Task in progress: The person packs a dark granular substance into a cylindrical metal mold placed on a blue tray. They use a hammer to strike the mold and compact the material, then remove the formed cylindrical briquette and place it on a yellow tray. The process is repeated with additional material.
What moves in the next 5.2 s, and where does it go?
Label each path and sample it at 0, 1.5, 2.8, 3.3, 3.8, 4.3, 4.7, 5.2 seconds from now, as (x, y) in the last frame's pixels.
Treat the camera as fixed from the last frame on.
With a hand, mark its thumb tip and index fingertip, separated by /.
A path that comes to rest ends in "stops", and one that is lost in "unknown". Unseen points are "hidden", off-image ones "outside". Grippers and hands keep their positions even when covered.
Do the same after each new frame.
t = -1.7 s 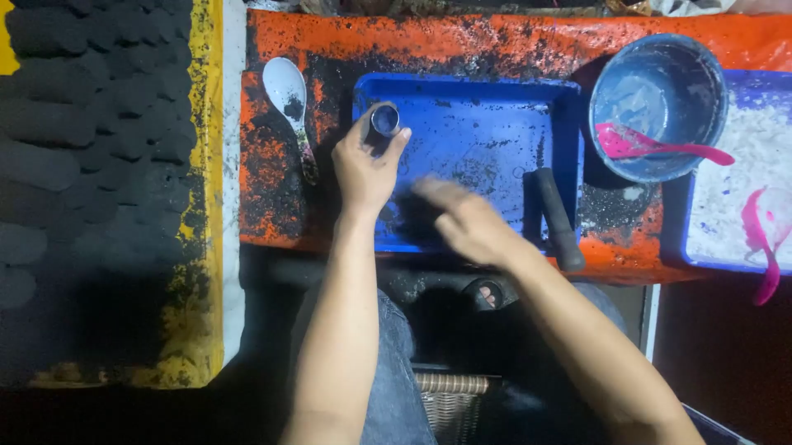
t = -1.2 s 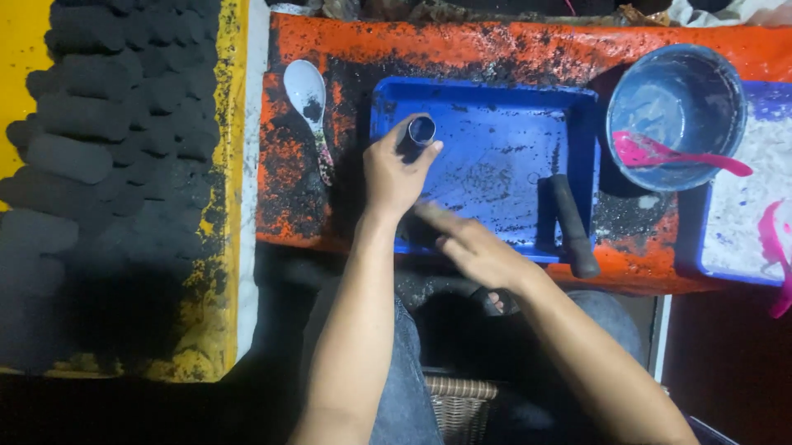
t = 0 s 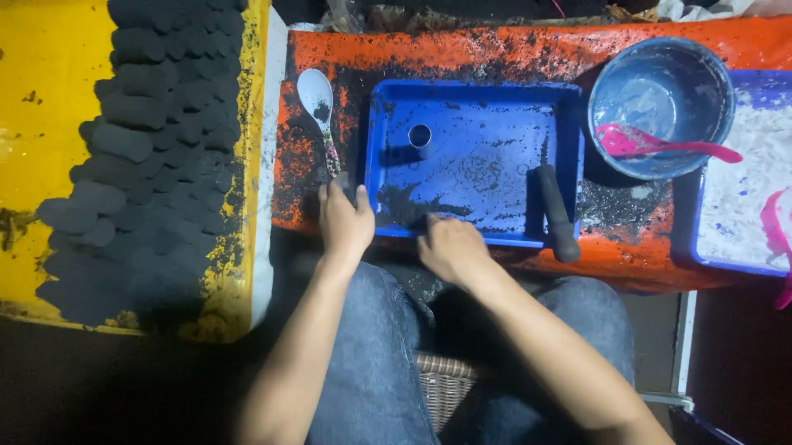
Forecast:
cylindrical metal mold: (421, 140) (479, 147) (472, 153) (478, 154) (476, 159) (475, 159) (479, 160) (483, 162)
left hand: (364, 185)/(344, 180) (375, 174)/(361, 154) (409, 223)/(397, 215) (393, 214)/(395, 217) (394, 213)/(397, 216) (408, 203)/(406, 198) (481, 161)/(483, 149) (466, 159)/(464, 156)
right hand: (423, 243)/(430, 226) (464, 167)/(471, 160) (459, 168)/(480, 138) (469, 169)/(486, 146) stops

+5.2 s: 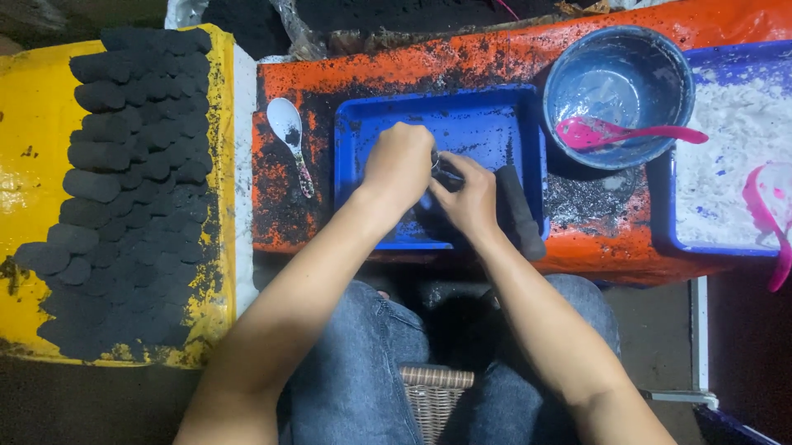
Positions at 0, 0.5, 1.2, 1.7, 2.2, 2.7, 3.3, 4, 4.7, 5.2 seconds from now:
left hand: (421, 166)/(418, 163) (420, 174)/(415, 168) (421, 158)/(422, 152) (388, 201)/(387, 174) (409, 214)/(419, 204) (376, 244)/(398, 229) (377, 226)/(376, 211) (373, 236)/(364, 228) (360, 228)/(361, 226) (359, 226)/(362, 229)

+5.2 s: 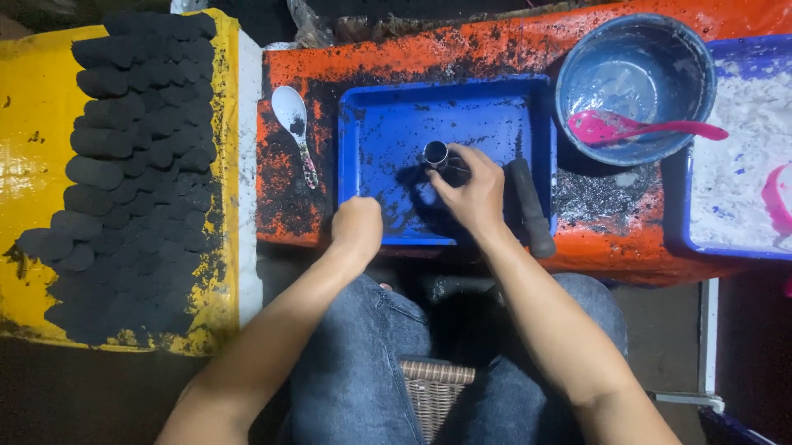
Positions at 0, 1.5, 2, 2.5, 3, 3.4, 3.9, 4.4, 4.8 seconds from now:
left hand: (363, 219)/(366, 221) (428, 158)/(427, 157) (363, 222)/(382, 211) (407, 246)/(403, 226) (369, 214)/(370, 208) (370, 225)/(372, 227) (379, 219)/(375, 224) (385, 211)/(369, 215) (400, 227)/(379, 221)

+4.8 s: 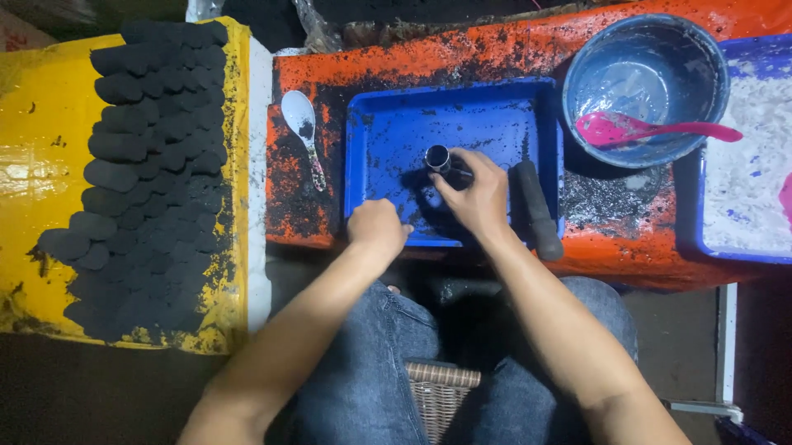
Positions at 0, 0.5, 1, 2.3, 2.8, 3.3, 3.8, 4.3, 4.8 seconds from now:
left hand: (405, 229)/(385, 223) (399, 221)/(390, 221) (381, 225)/(384, 227) (381, 223)/(387, 225) (393, 205)/(389, 200) (436, 156)/(432, 150) (400, 163)/(389, 167) (410, 250)/(397, 235) (392, 234)/(392, 234)

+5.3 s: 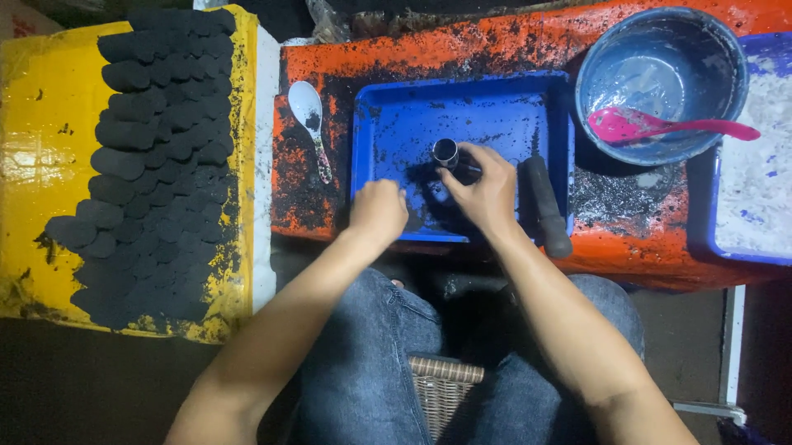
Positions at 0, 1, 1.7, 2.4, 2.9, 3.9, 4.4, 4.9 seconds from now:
left hand: (402, 196)/(397, 203) (439, 239)/(428, 231) (402, 221)/(389, 221) (394, 182)/(388, 193) (415, 199)/(409, 214) (415, 210)/(409, 201) (415, 211)/(400, 224) (411, 206)/(406, 213)

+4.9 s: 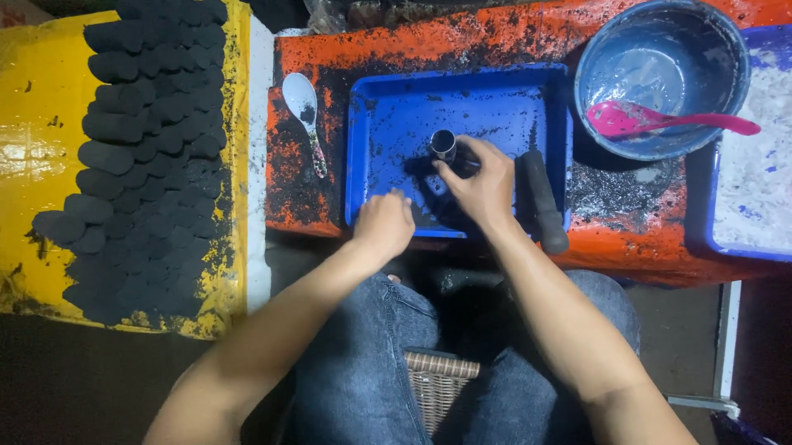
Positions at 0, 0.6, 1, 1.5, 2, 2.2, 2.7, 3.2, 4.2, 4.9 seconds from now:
left hand: (407, 201)/(402, 208) (426, 219)/(410, 205) (427, 211)/(412, 206) (421, 212)/(404, 207) (420, 219)/(413, 214) (410, 212)/(412, 213) (405, 215)/(411, 217) (423, 213)/(412, 213) (411, 213)/(406, 214) (411, 214)/(411, 215)

